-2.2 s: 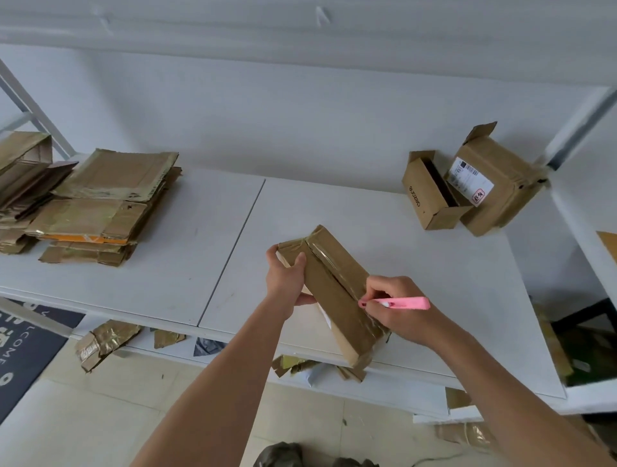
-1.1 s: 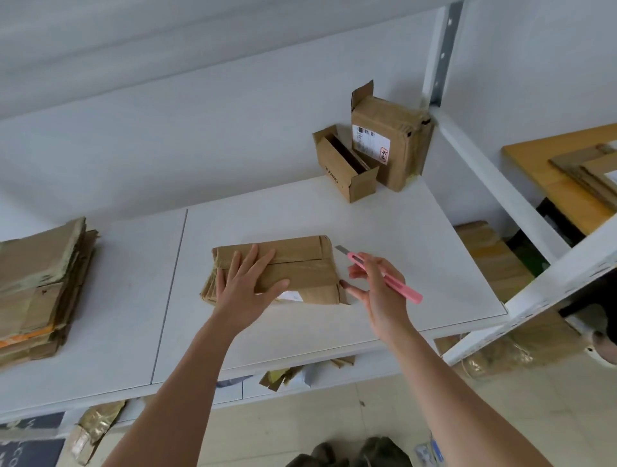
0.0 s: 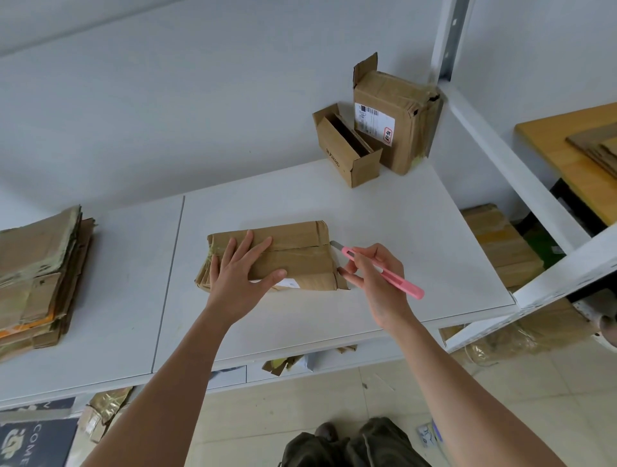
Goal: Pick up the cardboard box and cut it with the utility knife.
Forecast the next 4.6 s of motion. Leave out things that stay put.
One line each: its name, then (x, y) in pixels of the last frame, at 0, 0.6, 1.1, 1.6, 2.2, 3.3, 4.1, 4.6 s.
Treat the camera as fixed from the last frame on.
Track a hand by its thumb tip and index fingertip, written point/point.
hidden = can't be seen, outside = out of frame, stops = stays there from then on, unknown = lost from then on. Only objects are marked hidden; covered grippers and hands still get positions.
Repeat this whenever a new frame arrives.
taped cardboard box with 9213 label: (273, 257) (278, 257) (272, 283) (264, 279) (259, 276) (261, 279) (250, 288) (223, 298)
pink utility knife: (378, 271) (399, 294) (357, 298) (338, 250) (351, 287) (358, 322) (360, 277) (360, 277)
left hand: (283, 271)/(269, 236) (282, 260)/(267, 233) (256, 245)/(222, 252) (254, 261)/(242, 247) (268, 264)/(250, 236) (280, 268)/(253, 235) (263, 277)/(183, 261) (220, 288)/(203, 290)
right hand: (350, 256)/(351, 261) (369, 275)/(370, 281) (346, 271)/(345, 271) (323, 233)/(323, 234) (330, 261)/(330, 265) (327, 296)/(335, 306) (276, 261)/(266, 238) (233, 301)/(244, 274)

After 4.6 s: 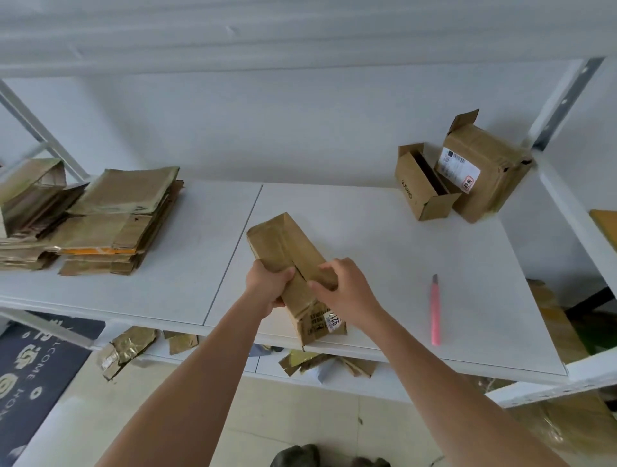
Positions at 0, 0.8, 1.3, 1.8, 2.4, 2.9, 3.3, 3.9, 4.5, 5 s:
taped cardboard box with 9213 label: (295, 277) (298, 280) (300, 280) (297, 249) (316, 223) (317, 234) (312, 235) (291, 230) (289, 269) (291, 270)
left hand: (294, 269)/(277, 266) (285, 274)/(271, 267) (285, 274)/(271, 266) (275, 254)/(268, 232) (299, 251)/(294, 208) (313, 249)/(313, 212) (304, 244)/(302, 208) (265, 215)/(252, 194) (287, 275)/(271, 257) (290, 274)/(271, 255)
right hand: (308, 281)/(319, 262) (299, 275)/(311, 254) (306, 269)/(314, 253) (300, 254)/(320, 221) (314, 218)/(342, 173) (315, 242)/(341, 217) (330, 254)/(328, 216) (311, 293)/(332, 237) (303, 277)/(315, 260) (311, 268)/(317, 264)

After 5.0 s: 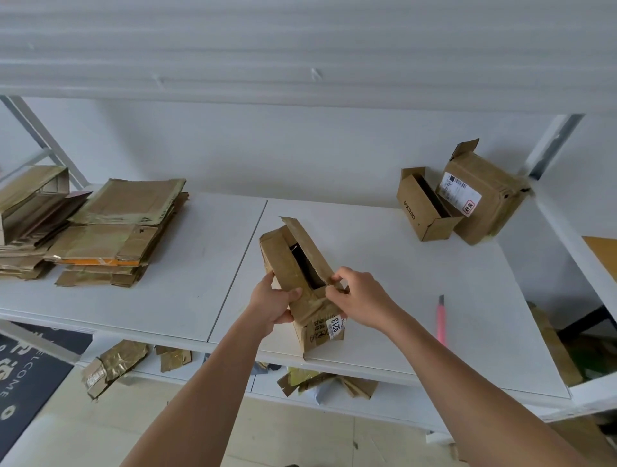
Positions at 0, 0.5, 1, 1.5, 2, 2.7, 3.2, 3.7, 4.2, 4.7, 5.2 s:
taped cardboard box with 9213 label: (303, 287) (294, 293) (300, 294) (303, 303) (305, 303) (301, 302) (288, 302) (299, 295) (290, 287) (288, 288) (301, 296)
pink utility knife: (442, 322) (442, 322) (441, 337) (404, 341) (414, 325) (420, 325) stops
left hand: (302, 291)/(282, 272) (315, 278)/(325, 264) (311, 280)/(322, 275) (318, 271)/(321, 275) (317, 270)/(322, 275) (312, 279)/(317, 279) (274, 284)/(248, 294) (271, 282)/(253, 277) (271, 318)/(272, 304) (260, 320)/(235, 303) (262, 285)/(237, 257)
right hand: (325, 286)/(330, 282) (340, 295)/(345, 276) (436, 343)/(433, 338) (379, 330)/(375, 324) (403, 323)/(404, 322) (382, 292)/(379, 270) (313, 292)/(312, 280) (344, 271)/(341, 283) (328, 271)/(326, 276) (334, 260)/(333, 268) (337, 260)/(333, 267)

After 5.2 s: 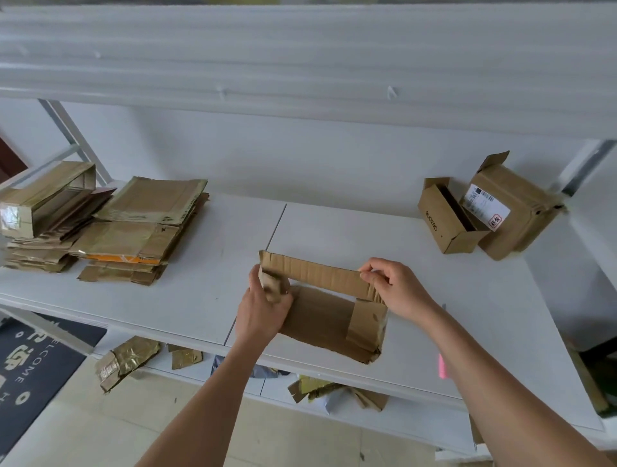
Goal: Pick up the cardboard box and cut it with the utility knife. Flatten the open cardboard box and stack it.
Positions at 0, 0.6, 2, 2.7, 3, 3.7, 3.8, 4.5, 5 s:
taped cardboard box with 9213 label: (323, 306) (337, 302) (317, 330) (316, 335) (320, 335) (268, 296) (252, 290) (156, 211) (166, 224)
left hand: (283, 292)/(259, 263) (266, 307)/(300, 281) (276, 336)/(267, 311) (297, 334)/(290, 309) (292, 327)/(265, 302) (204, 281)/(199, 269) (181, 267)/(172, 258) (93, 231)/(78, 208) (115, 249)/(120, 220)
right hand: (362, 272)/(358, 278) (382, 251)/(400, 242) (344, 328)/(359, 314) (336, 348)/(341, 322) (339, 343)/(341, 323) (302, 284)/(302, 258) (282, 272)/(288, 268) (146, 216)/(168, 202) (149, 228)/(159, 215)

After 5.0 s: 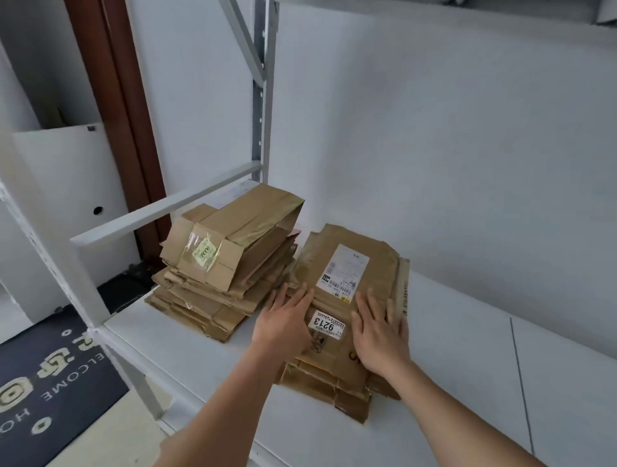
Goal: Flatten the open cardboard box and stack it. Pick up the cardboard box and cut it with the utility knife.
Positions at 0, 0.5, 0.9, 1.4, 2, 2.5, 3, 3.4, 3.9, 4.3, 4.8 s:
taped cardboard box with 9213 label: (339, 294) (338, 278) stops
left hand: (297, 325)/(309, 282) (342, 304)/(350, 284) (545, 433)/(548, 376) outside outside outside outside outside outside outside outside
right hand: (355, 310)/(360, 290) (420, 316)/(421, 292) outside outside outside outside outside outside outside outside outside

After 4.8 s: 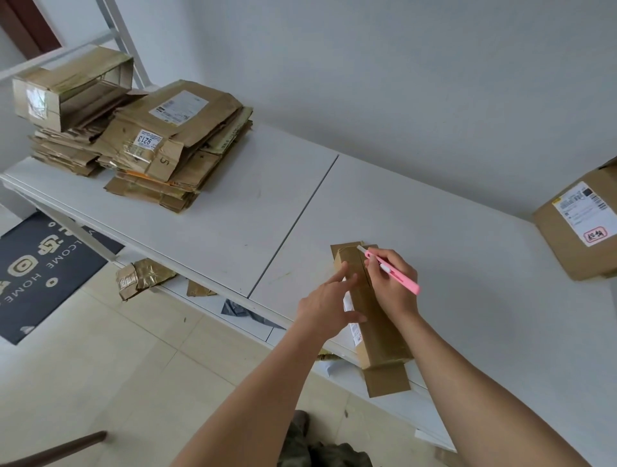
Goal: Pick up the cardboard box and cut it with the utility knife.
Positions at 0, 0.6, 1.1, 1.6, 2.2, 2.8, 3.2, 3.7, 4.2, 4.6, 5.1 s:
pink utility knife: (389, 270) (388, 271) (387, 278) (419, 338) (449, 407) (523, 450) (574, 436) (523, 393) (510, 387) (513, 396) (507, 418)
narrow dezone cardboard box: (371, 316) (368, 315) (369, 314) (365, 310) (380, 318) (388, 306) (414, 319) (392, 308) stops
left hand: (363, 314)/(358, 270) (363, 313)/(358, 271) (365, 311)/(359, 270) (362, 313)/(354, 270) (382, 320)/(376, 278) (392, 315)/(375, 275) (433, 338)/(441, 300) (422, 333)/(415, 288) (415, 334)/(418, 289) stops
right hand: (370, 258)/(369, 252) (369, 259)/(369, 251) (368, 263)/(367, 255) (385, 329)/(385, 328) (418, 377)/(418, 369) (481, 413)/(485, 407) (550, 403)/(539, 401) (509, 366)/(497, 363) (489, 356)/(491, 360) (494, 364)/(495, 375) (489, 385)/(492, 395)

